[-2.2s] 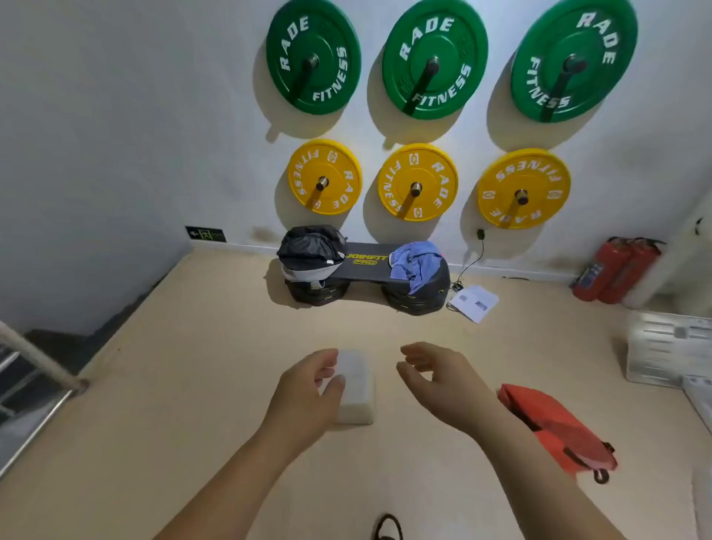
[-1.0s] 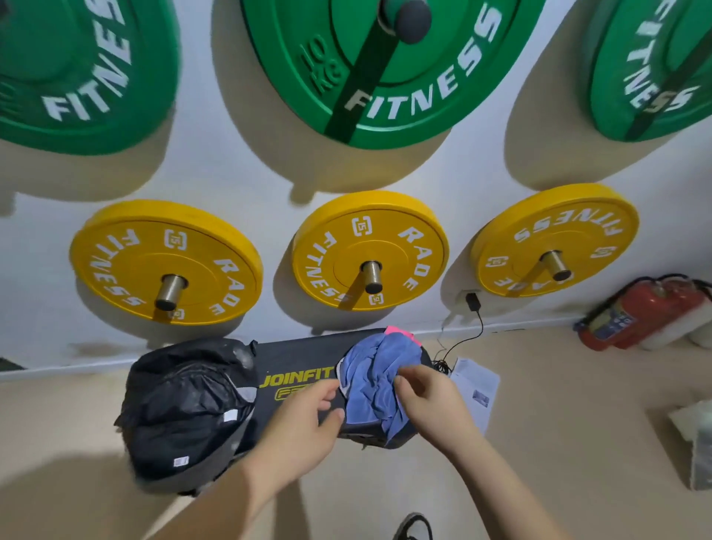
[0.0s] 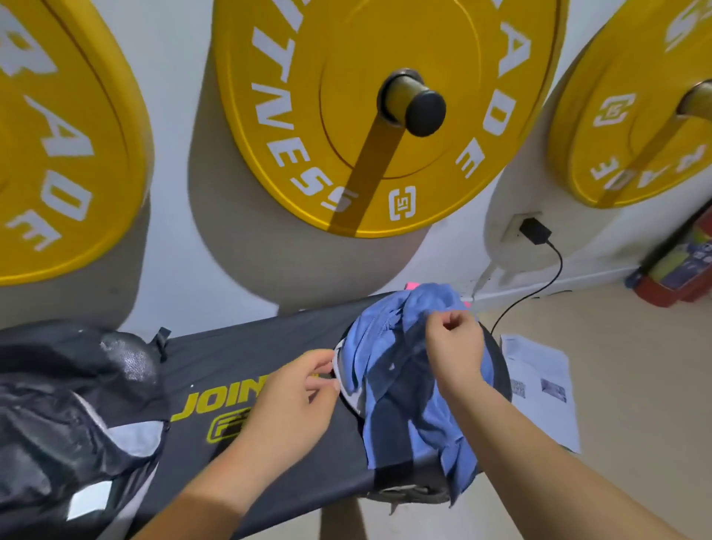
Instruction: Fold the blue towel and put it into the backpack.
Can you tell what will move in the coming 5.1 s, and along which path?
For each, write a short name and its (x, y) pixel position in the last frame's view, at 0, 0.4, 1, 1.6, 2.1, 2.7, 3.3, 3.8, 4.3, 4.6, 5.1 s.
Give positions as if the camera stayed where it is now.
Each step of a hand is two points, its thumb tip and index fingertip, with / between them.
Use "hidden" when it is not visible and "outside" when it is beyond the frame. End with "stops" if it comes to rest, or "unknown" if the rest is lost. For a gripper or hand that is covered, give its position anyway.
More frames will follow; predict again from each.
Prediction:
blue towel: (406, 373) (398, 390) outside (247, 477) (295, 539) (305, 493) (290, 494) (297, 526) (269, 520) (274, 516) (281, 528)
left hand: (333, 384)/(346, 364) (274, 339)/(273, 287) outside (196, 469)/(198, 479) (256, 452)/(239, 456) (237, 466)/(241, 470) (216, 460)/(205, 475) (270, 454)/(282, 459) (242, 441)/(277, 417) (234, 439)/(235, 431) (243, 438)/(267, 429)
right hand: (439, 321)/(444, 333) (343, 237)/(359, 245) (147, 470)/(193, 464) (361, 347)/(361, 368) (250, 436)/(266, 452) (297, 403)/(298, 390) (310, 386)/(312, 406) (291, 432)/(282, 409) (264, 445)/(244, 429) (277, 421)/(267, 433) (257, 436)/(252, 436)

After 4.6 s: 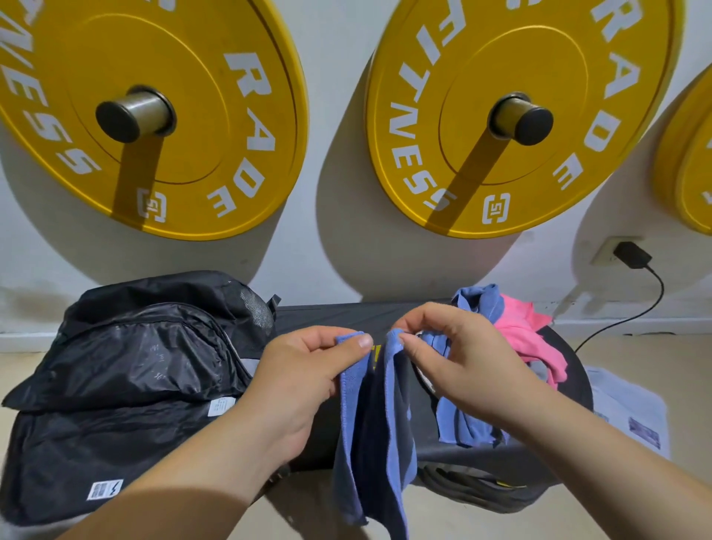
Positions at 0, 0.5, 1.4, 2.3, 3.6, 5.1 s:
blue towel: (376, 429) (384, 438) (394, 431) (363, 430) (395, 372) (376, 452)
left hand: (369, 344)/(367, 342) (376, 343)/(394, 341) (366, 341)/(390, 342) (352, 318)/(363, 323) (275, 284)/(280, 288) (388, 377)/(389, 356)
right hand: (402, 336)/(395, 342) (390, 340)/(387, 338) (388, 345)/(389, 341) (391, 401)/(422, 394) (532, 277)/(528, 285) (401, 375)/(380, 380)

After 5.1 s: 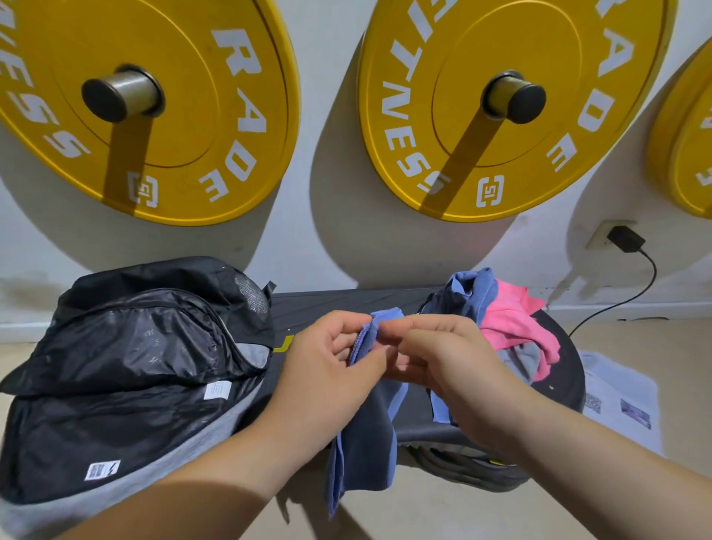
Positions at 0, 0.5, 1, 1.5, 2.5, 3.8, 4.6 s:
blue towel: (367, 423) (372, 381) (372, 371) (348, 338) (346, 413) (339, 352) (341, 365)
left hand: (380, 352)/(380, 332) (348, 310)/(353, 299) (319, 297)/(325, 294) (296, 257)/(307, 253) (299, 451)/(299, 456) (300, 396)/(302, 401) (300, 421)/(297, 430)
right hand: (392, 349)/(371, 354) (417, 340)/(402, 351) (415, 300)/(415, 307) (408, 253)/(406, 259) (405, 465)/(401, 452) (382, 402)/(381, 398) (363, 410)/(376, 419)

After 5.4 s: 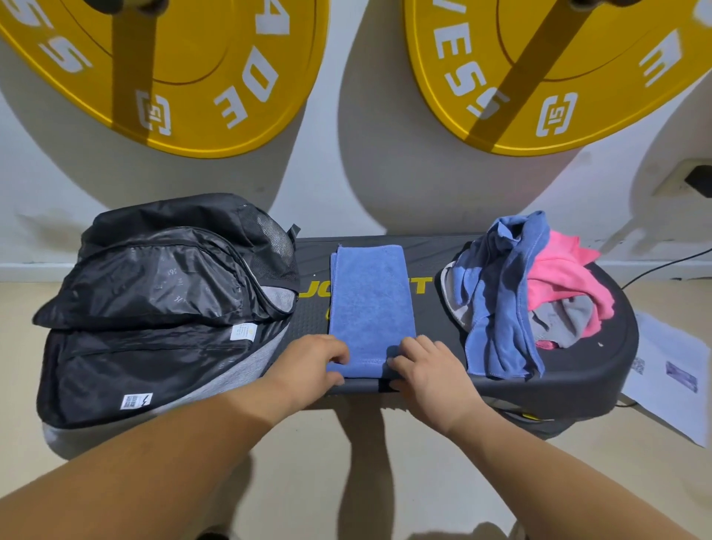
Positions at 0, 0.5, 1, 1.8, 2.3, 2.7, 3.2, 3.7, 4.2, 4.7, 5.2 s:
blue towel: (372, 312) (369, 315) (370, 311) (366, 313) (366, 309) (368, 309) (364, 321) (363, 321) (360, 330) stops
left hand: (341, 375)/(345, 362) (333, 360)/(328, 355) (343, 366)/(343, 364) (339, 353)/(329, 357) (334, 369)/(335, 364) (337, 349)/(345, 337) (325, 349)/(332, 348) (335, 354)/(341, 340) (327, 351)/(336, 352) (339, 359)/(343, 336) (341, 361)/(343, 347)
right hand: (400, 386)/(398, 373) (396, 358)/(402, 359) (394, 370)/(400, 366) (402, 343)/(405, 353) (402, 344)/(410, 345) (404, 340)/(401, 331) (402, 328)/(412, 336) (391, 342)/(401, 332) (389, 325)/(403, 327) (390, 342)/(393, 328) (386, 316)/(398, 318)

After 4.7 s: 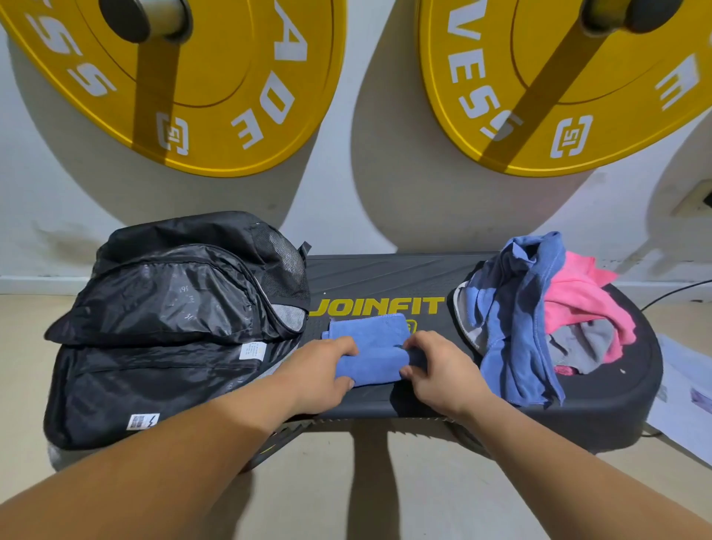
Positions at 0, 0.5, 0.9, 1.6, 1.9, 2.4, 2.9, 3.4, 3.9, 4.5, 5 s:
blue towel: (370, 350) (374, 354) (371, 358) (367, 367) (370, 368) (363, 372) (332, 308) (275, 319) (176, 376) (218, 376) (254, 342)
black and gray backpack: (176, 334) (176, 334) (176, 334) (176, 334) (176, 334) (176, 334) (176, 334) (176, 334) (176, 334) (197, 340) (190, 336)
left hand: (350, 382)/(354, 357) (352, 384)/(354, 369) (352, 361)/(359, 351) (361, 367)/(353, 363) (360, 377)/(349, 365) (355, 402)/(346, 375) (322, 333)/(335, 275) (265, 319)/(275, 281) (173, 375)/(172, 350) (209, 393)/(210, 360) (258, 332)/(259, 313)
right hand: (403, 365)/(406, 350) (398, 338)/(410, 340) (393, 359)/(394, 329) (380, 339)/(401, 335) (379, 344)/(401, 335) (371, 360)/(372, 314) (339, 269)/(366, 277) (265, 283)/(296, 304) (226, 331)/(243, 324) (268, 322)/(268, 311) (257, 288)/(264, 290)

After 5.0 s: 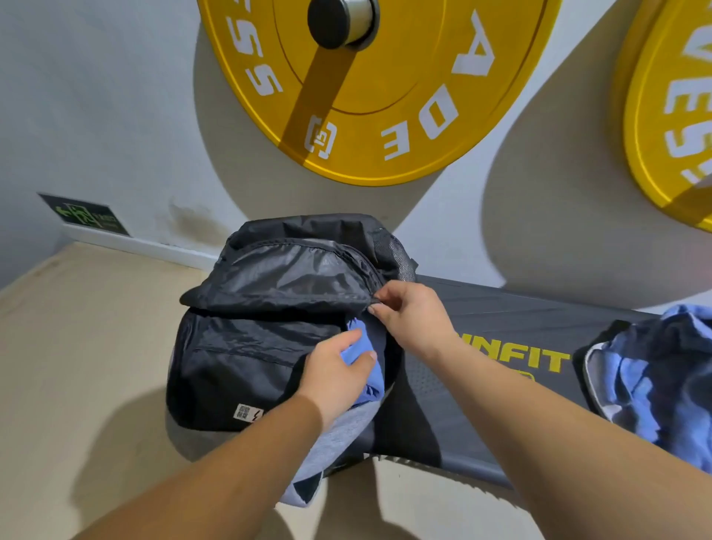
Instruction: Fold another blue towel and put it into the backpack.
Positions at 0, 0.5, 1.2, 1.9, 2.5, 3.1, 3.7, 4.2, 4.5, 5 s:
blue towel: (662, 379) (662, 379) (679, 410) (682, 404) outside (592, 431) (581, 473) (605, 494) (602, 469) (589, 485)
left hand: (370, 353)/(373, 333) (349, 366)/(356, 361) (653, 429)/(657, 436) (668, 357)/(667, 301) (624, 401)/(636, 423) (501, 389)/(493, 393) (590, 384)/(615, 391) (608, 397)/(652, 407) (547, 394)/(585, 410) (652, 411)/(663, 380)
right hand: (374, 306)/(381, 309) (407, 329)/(407, 333) outside outside outside outside (646, 374)/(649, 395) (637, 397)/(648, 413) (695, 373)/(709, 399) (675, 403)/(681, 357)

